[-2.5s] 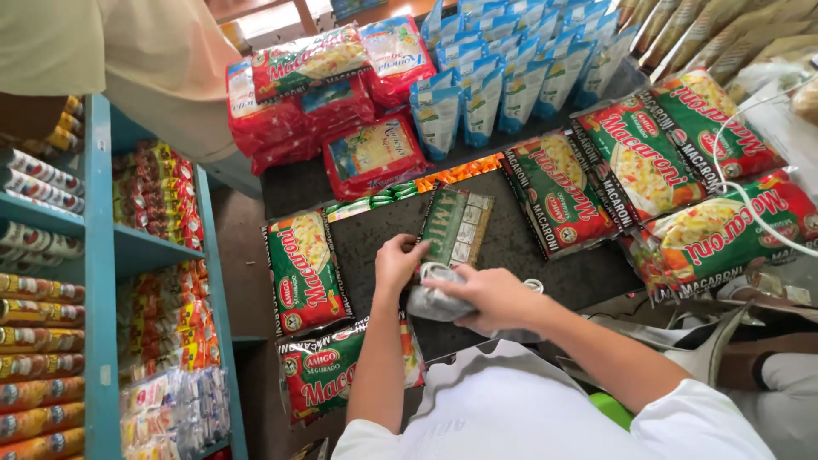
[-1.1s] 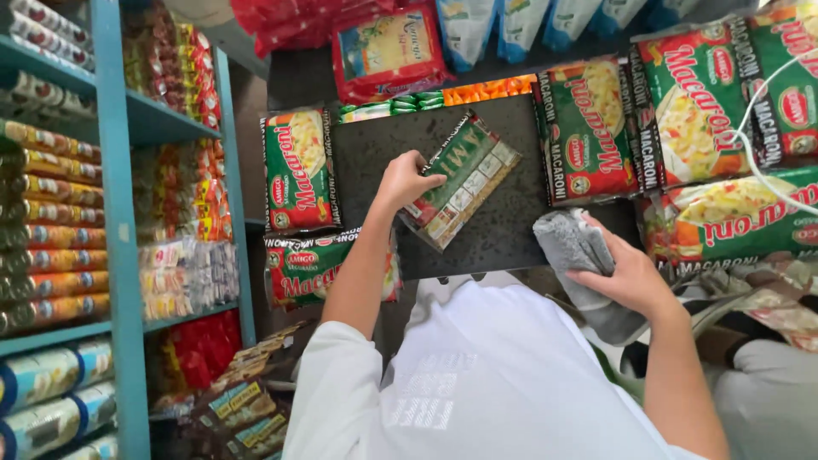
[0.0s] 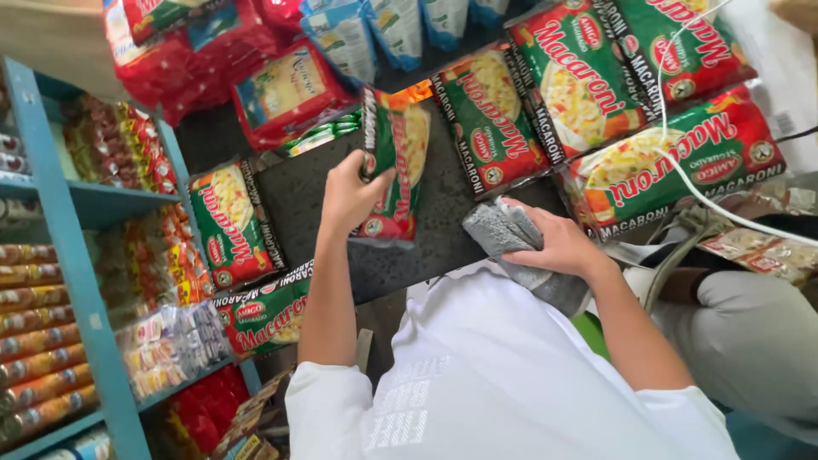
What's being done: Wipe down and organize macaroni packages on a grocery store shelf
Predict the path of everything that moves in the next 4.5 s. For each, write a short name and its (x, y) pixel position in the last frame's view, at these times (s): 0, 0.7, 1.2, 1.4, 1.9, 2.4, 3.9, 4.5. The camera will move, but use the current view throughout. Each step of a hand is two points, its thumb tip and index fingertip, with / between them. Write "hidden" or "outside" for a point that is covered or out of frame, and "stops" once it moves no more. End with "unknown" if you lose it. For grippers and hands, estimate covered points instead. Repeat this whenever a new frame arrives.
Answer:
grey cleaning cloth: (521, 252) (525, 249) (519, 254) (521, 256) (526, 259) (502, 266) (381, 165) (366, 175)
green and red macaroni pack: (391, 166) (490, 107) (486, 115) stops
green and red macaroni pack: (272, 316) (272, 316) (272, 316) (272, 316) (284, 310) (337, 276) (362, 196) (360, 200)
left hand: (401, 181)/(379, 183) (500, 124)/(451, 97) (431, 190)/(411, 145) (348, 275)/(332, 236) (343, 274)/(320, 269) (357, 212)/(339, 237) (374, 269)/(315, 208) (375, 264)/(318, 206)
right hand: (506, 264)/(506, 200) (505, 261)/(511, 209) (502, 265)/(510, 210) (506, 265)/(512, 210) (508, 269)/(510, 210) (488, 280)/(490, 217) (359, 168)/(368, 127) (349, 169)/(365, 129)

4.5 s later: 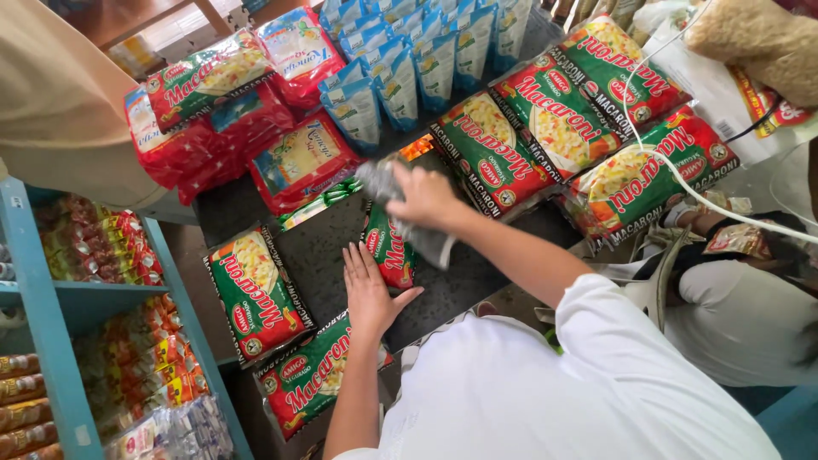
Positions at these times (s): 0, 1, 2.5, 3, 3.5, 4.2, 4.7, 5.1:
grey cleaning cloth: (403, 212) (417, 203) (404, 281) (456, 203) (474, 193) (407, 249) (414, 219) (415, 245)
green and red macaroni pack: (391, 240) (396, 238) (400, 226) (394, 231) (400, 239) (396, 268) (397, 255) (399, 263)
left hand: (422, 296)/(361, 246) (426, 301)/(365, 250) (420, 303)/(373, 263) (410, 273)/(408, 248) (359, 274)/(344, 251) (413, 296)/(364, 269) (426, 312)/(365, 271) (428, 316)/(369, 274)
right hand: (388, 207)/(396, 172) (395, 211)/(398, 173) (393, 280)/(381, 237) (437, 204)/(447, 146) (453, 193)/(464, 143) (390, 243)/(389, 199) (391, 220)/(408, 184) (398, 253)/(391, 208)

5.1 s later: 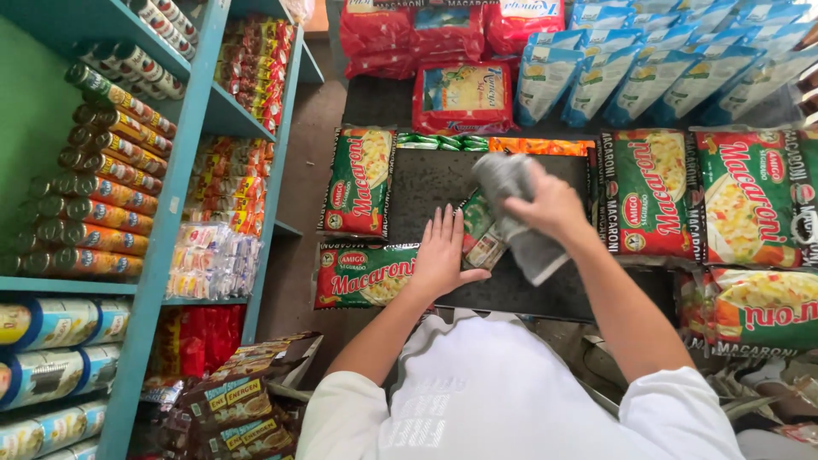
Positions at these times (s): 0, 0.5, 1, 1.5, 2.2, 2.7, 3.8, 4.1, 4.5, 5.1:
grey cleaning cloth: (518, 215) (533, 201) (528, 208) (502, 242) (508, 229) (555, 313) (592, 324) (591, 319) (599, 315) (649, 308)
green and red macaroni pack: (488, 224) (493, 215) (490, 223) (510, 200) (493, 215) (498, 213) (515, 221) (509, 223) (524, 203) (664, 180)
left hand: (485, 282)/(459, 215) (488, 282)/(459, 212) (488, 282)/(462, 214) (481, 281)/(460, 217) (450, 228)/(447, 208) (467, 237)/(452, 209) (511, 223)/(494, 202) (517, 224)/(481, 193) (541, 201)/(529, 197) (686, 177)/(645, 170)
right hand: (500, 211)/(517, 171) (516, 190)/(554, 155) (507, 204)/(525, 165) (485, 234)/(497, 190) (495, 228)/(513, 186) (538, 324)/(534, 272) (581, 324)/(599, 279) (575, 328)/(602, 277) (583, 328)/(610, 277) (638, 333)/(670, 294)

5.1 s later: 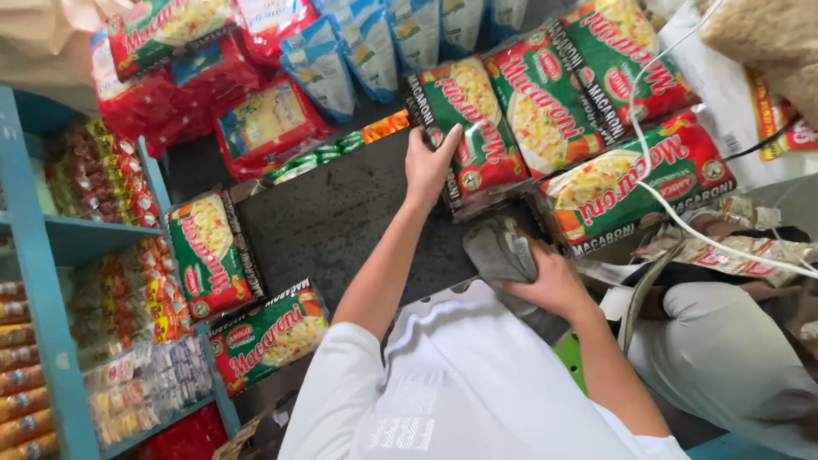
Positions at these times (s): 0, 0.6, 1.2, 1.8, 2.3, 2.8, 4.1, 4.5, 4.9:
grey cleaning cloth: (502, 256) (498, 256) (490, 288) (465, 294) (354, 298) (355, 292) (349, 285) (371, 244) (376, 231)
green and red macaroni pack: (270, 336) (270, 336) (275, 339) (362, 240) (381, 222) (383, 221) hidden (377, 242) (373, 238)
left hand: (463, 129)/(439, 133) (480, 155)/(439, 123) (341, 360)/(321, 302) (411, 220)/(377, 185) (355, 302)/(314, 265) (365, 313)/(307, 268) unknown
right hand: (500, 286)/(517, 233) (501, 289)/(510, 234) (483, 303)/(493, 253) (455, 307)/(466, 247) (353, 304)/(342, 259) (343, 299)/(331, 255) (346, 281)/(339, 234) (351, 244)/(362, 195) (357, 243)/(366, 194)

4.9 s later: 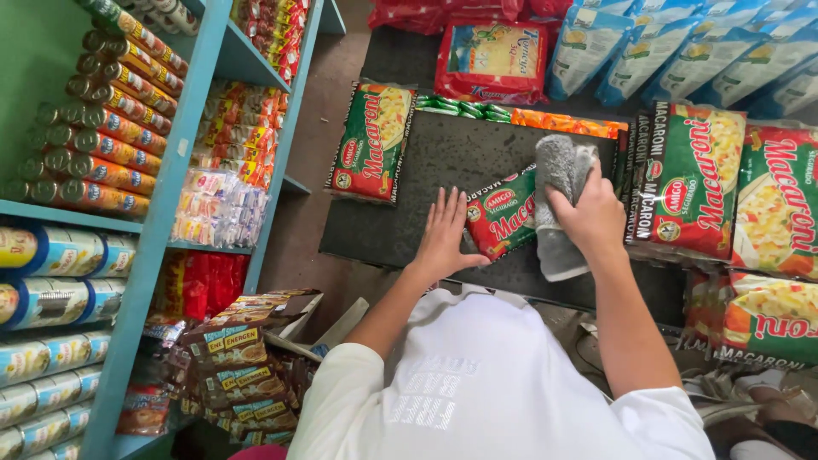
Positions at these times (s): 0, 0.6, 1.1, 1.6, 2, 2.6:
grey cleaning cloth: (561, 204) (521, 236) (568, 221) (571, 239) (593, 245) (548, 195)
green and red macaroni pack: (521, 208) (540, 203) (512, 211) (501, 206) (514, 205) (498, 213)
left hand: (489, 266)/(467, 197) (502, 268)/(486, 203) (477, 266)/(472, 211) (473, 258)/(492, 239) (463, 216)/(481, 191) (493, 266)/(469, 200)
right hand: (537, 205)/(574, 167) (516, 218)/(550, 178) (556, 203)/(601, 179) (562, 232)/(609, 205) (579, 257)/(623, 231) (529, 198)/(549, 161)

